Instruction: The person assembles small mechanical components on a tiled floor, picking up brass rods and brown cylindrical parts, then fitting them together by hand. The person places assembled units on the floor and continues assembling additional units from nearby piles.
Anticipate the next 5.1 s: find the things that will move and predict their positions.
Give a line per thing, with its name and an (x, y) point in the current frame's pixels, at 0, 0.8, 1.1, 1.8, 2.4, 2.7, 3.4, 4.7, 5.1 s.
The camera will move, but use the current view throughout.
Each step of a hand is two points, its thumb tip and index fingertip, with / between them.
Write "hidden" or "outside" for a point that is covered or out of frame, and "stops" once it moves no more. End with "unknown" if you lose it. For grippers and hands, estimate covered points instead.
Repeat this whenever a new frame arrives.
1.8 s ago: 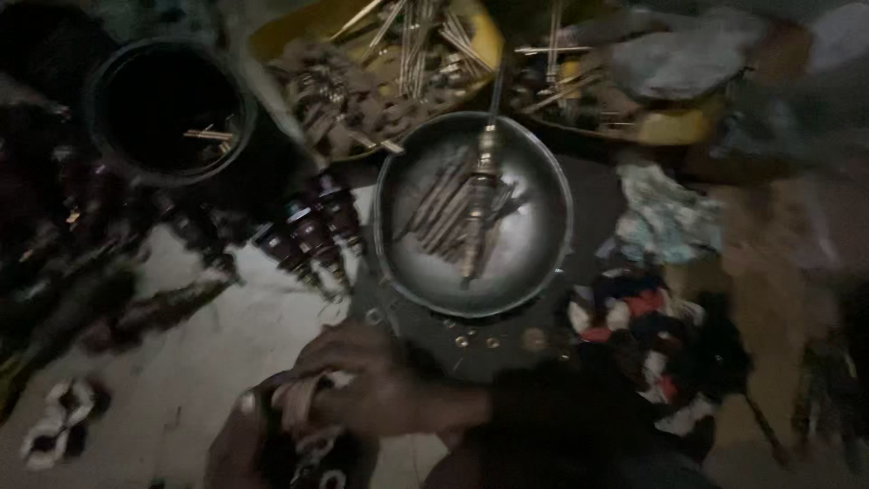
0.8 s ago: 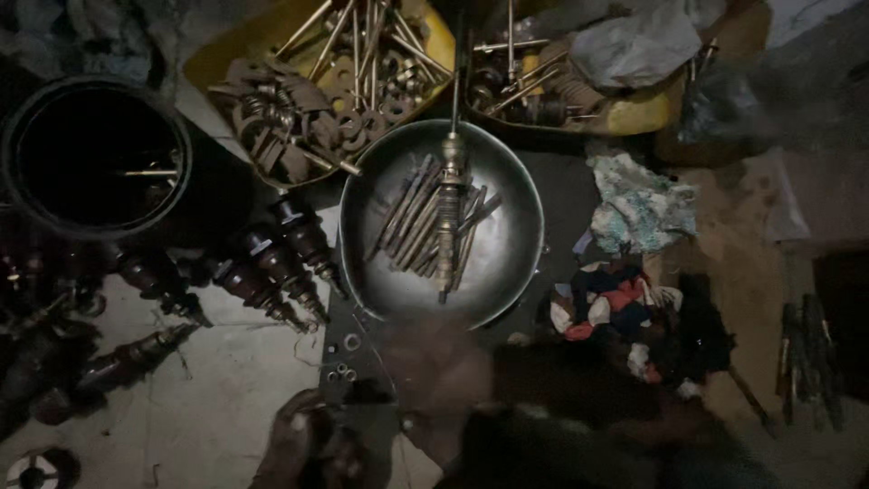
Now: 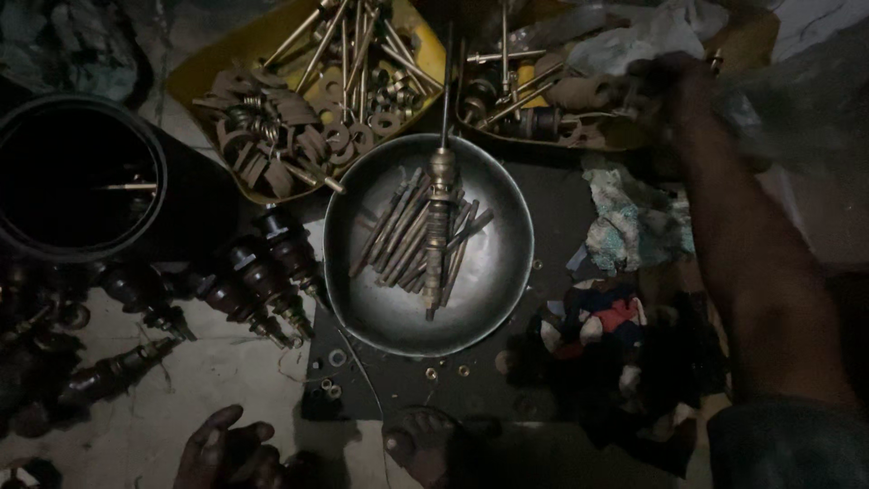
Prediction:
left hand: (213, 426)/(237, 410) (205, 430)/(217, 419) (213, 431)/(221, 425) (218, 429)/(228, 418) (217, 431)/(224, 418) (220, 425)/(229, 418) (223, 417)/(228, 413) (74, 468)/(83, 446) outside
right hand: (656, 50)/(628, 59) (558, 103)/(582, 58) (568, 110)/(611, 54) (579, 106)/(608, 69) (575, 106)/(601, 79) (568, 104)/(593, 86) (538, 95)/(591, 71) (699, 154)/(728, 96) (333, 348)/(317, 313)

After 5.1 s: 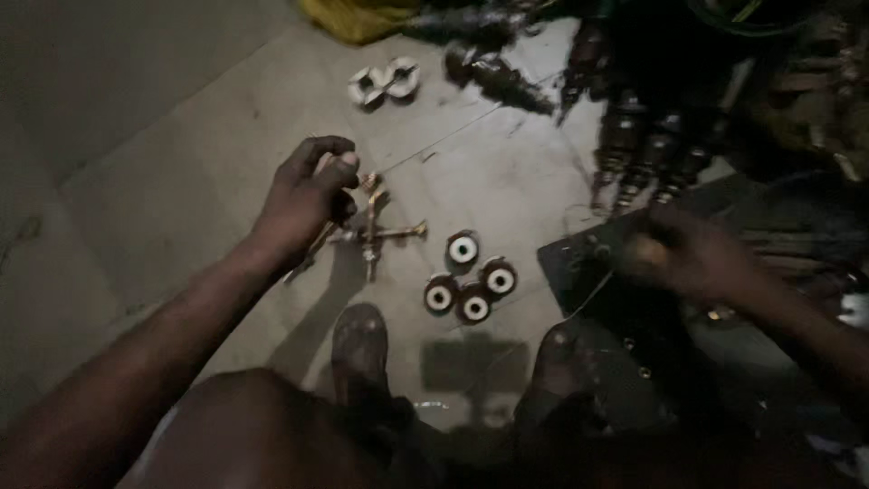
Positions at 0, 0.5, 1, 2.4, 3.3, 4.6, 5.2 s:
threaded brass rod: (371, 242) (371, 242) (371, 242) (301, 297) (383, 367) (391, 367) (389, 364)
brass flange nut: hidden hidden hidden (329, 268) (428, 381) (442, 377) (439, 368)
stack of large cork washers: (646, 253) (501, 159) (510, 179) stops
left hand: (340, 174)/(341, 164) (434, 202)/(439, 158) (432, 197)/(430, 122) (281, 331)/(283, 314) (360, 372)/(361, 357) (366, 373)/(371, 363) (368, 369)/(374, 364)
right hand: (639, 261)/(651, 228) (496, 182)/(495, 129) (552, 364)/(582, 336) (391, 398)/(399, 375) (438, 365)/(436, 366) (441, 380)/(457, 353) (454, 371)/(464, 344)

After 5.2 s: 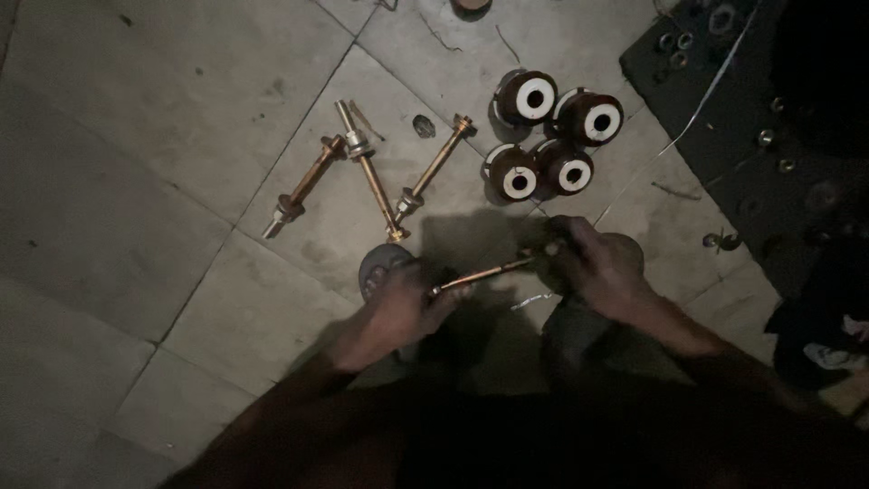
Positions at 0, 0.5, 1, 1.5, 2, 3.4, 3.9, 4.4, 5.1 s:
threaded brass rod: (478, 276) (415, 216) (473, 215) (447, 191) (304, 158) (438, 233) (422, 156) (411, 170) (447, 195)
brass flange nut: (538, 257) (513, 283) stops
brown porcelain insulator with white tip: (515, 178) (511, 172) (603, 210) (472, 134) (337, 13) (427, 202) (409, 183) (398, 191) (426, 220)
large cork washer pair: outside outside outside outside outside outside outside outside (460, 179)
left hand: (459, 292)/(460, 283) (418, 261)/(421, 249) (464, 265)/(458, 242) (448, 236)/(449, 228) (325, 182)/(341, 195) (423, 199)/(448, 185) (388, 189)/(431, 189) (378, 189)/(430, 191) (409, 235)/(441, 222)
right hand: (555, 252)/(553, 217) (507, 216)/(497, 164) (655, 208)/(602, 193) (593, 203)/(607, 165) (470, 149)/(442, 99) (524, 210)/(435, 147) outside outside (458, 212)/(437, 161)

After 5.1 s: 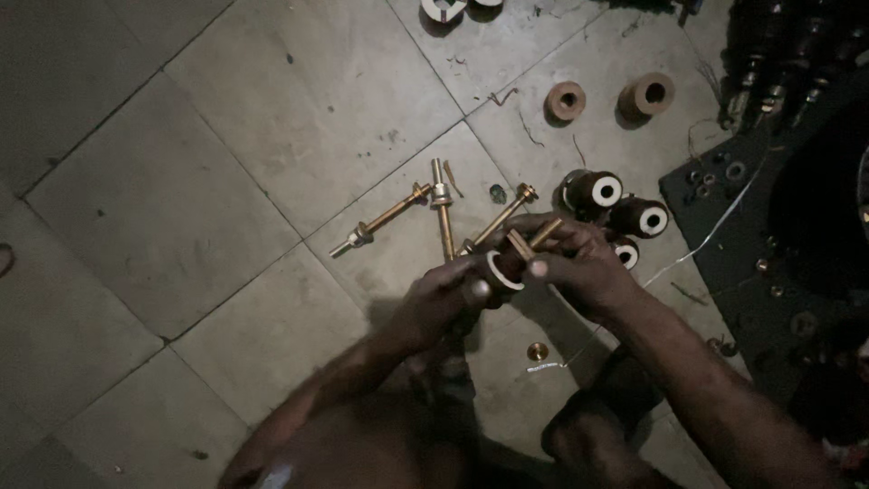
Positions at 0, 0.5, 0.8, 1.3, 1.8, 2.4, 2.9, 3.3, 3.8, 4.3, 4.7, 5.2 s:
threaded brass rod: (516, 258) (476, 292) (446, 281) (467, 293) (464, 287) (465, 286) (470, 293) (489, 333) (483, 360) (463, 310) (470, 311) (481, 316)
brown porcelain insulator with white tip: (501, 273) (462, 308) (443, 297) (466, 303) (461, 301) (462, 298) (466, 309) (467, 333) (461, 352) (443, 326) (451, 323) (458, 331)
brown porcelain collar with white slotted face: (558, 257) (558, 257) (558, 257) (558, 257) (558, 257) (558, 257) (552, 272) (546, 327) (497, 356) (471, 304) (478, 306) (490, 311)
large cork washer pair: (524, 249) (474, 265) (448, 273) (473, 286) (470, 281) (472, 281) (474, 294) hidden hidden hidden hidden hidden
dark flat washer: (563, 255) (563, 255) (563, 255) (563, 255) (563, 255) (553, 304) (535, 323) (535, 323) (535, 323) (537, 318) (541, 280) hidden
left hand: (482, 283)/(500, 281) (471, 290)/(479, 265) (429, 251)/(455, 264) (454, 265)/(486, 281) (447, 260)/(479, 276) (451, 259)/(479, 280) (459, 271)/(482, 290) (491, 328)/(497, 326) (486, 356)/(507, 343) (445, 311)/(477, 295) (457, 314)/(488, 300) (461, 317)/(490, 299)
right hand: (526, 273)/(509, 230) (480, 317)/(472, 274) (570, 359)/(563, 326) (535, 380)/(525, 348) (637, 271)/(639, 254) (558, 338)/(554, 298) (563, 304)/(555, 271) (548, 354)/(546, 304) (548, 341)/(544, 309) (547, 356)/(538, 319) (549, 299)/(547, 265) (588, 258)/(590, 258)

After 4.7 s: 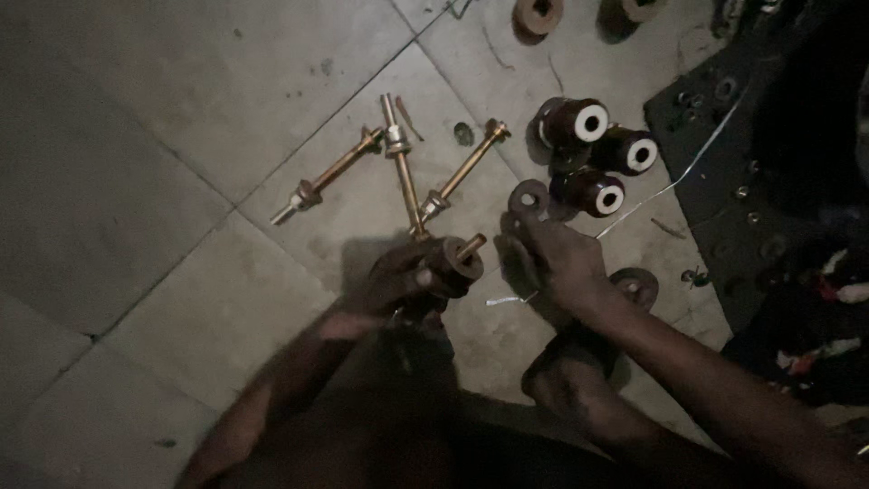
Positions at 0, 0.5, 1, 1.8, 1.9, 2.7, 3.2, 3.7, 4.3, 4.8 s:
threaded brass rod: (443, 268) (455, 271) (420, 273) (393, 269) (391, 275) (435, 264) (446, 283) (443, 267) (438, 254) (436, 237)
brass flange nut: hidden hidden hidden hidden hidden (673, 317) (506, 205) (598, 161) hidden hidden
brown porcelain insulator with white tip: (424, 285) (431, 292) (408, 295) (371, 307) (367, 308) (422, 286) (437, 306) (432, 296) (426, 290) (426, 273)
brown porcelain collar with white slotted face: (452, 265) (466, 270) (438, 268) (419, 269) (419, 274) (461, 254) (476, 264) (466, 252) (448, 249) (443, 229)
small cork washer: hidden hidden hidden hidden hidden hidden (544, 2) (544, 2) outside outside
dark flat washer: (528, 198) (528, 198) (533, 201) (564, 249) (604, 285) (672, 303) (717, 315) stops
left hand: (429, 274)/(461, 252) (434, 277)/(463, 251) (399, 271)/(427, 261) (398, 256)/(418, 251) (398, 257)/(419, 253) (427, 244)/(443, 252) (434, 254)/(462, 264) (432, 248)/(462, 250) (430, 249)/(458, 247) (422, 227)/(447, 228)
right hand: (525, 244)/(522, 207) (564, 197)/(566, 196) (520, 247)/(516, 218) (532, 271)/(524, 252) (573, 308)/(567, 290) (661, 322)/(653, 302) (514, 225)/(509, 200) (557, 152)/(556, 145) (567, 28)/outside (560, 11)/outside

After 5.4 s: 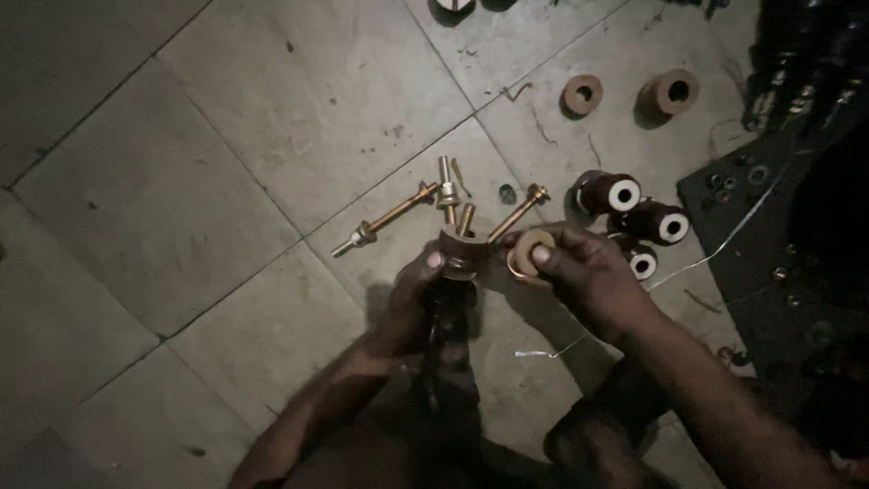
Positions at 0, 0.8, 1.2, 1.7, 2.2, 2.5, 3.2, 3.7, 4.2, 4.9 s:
threaded brass rod: (459, 258) (448, 255) (458, 257) (452, 254) (492, 275) (502, 273) (513, 279) (508, 289) (508, 288) (505, 297)
brass flange nut: (515, 266) (492, 284) (490, 283) (489, 283) (505, 272) (515, 266) (542, 249) (548, 248) (552, 254) (568, 277)
brown porcelain collar with white slotted face: (462, 253) (448, 247) (459, 251) (452, 246) (499, 269) (508, 266) (520, 275) (516, 284) (517, 282) (517, 291)
small cork washer: (534, 250) (498, 275) (498, 274) (489, 272) (534, 236) (547, 233) (534, 263) (528, 270) (528, 269) (532, 283)
left hand: (431, 252)/(464, 257) (481, 282)/(456, 244) (496, 285)/(464, 238) (481, 283)/(455, 241) (501, 299)/(500, 249) (506, 291)/(508, 259) (507, 294)/(503, 259) (508, 299)/(508, 255) (510, 299)/(502, 258) (510, 308)/(525, 283)
right hand: (536, 250)/(525, 239) (508, 280)/(495, 255) (501, 278)/(491, 258) (504, 266)/(489, 269) (538, 255)/(543, 218) (548, 252)/(550, 219) (559, 256)/(551, 235) (558, 264)/(559, 248) (565, 260)/(559, 246) (570, 260)/(571, 260)

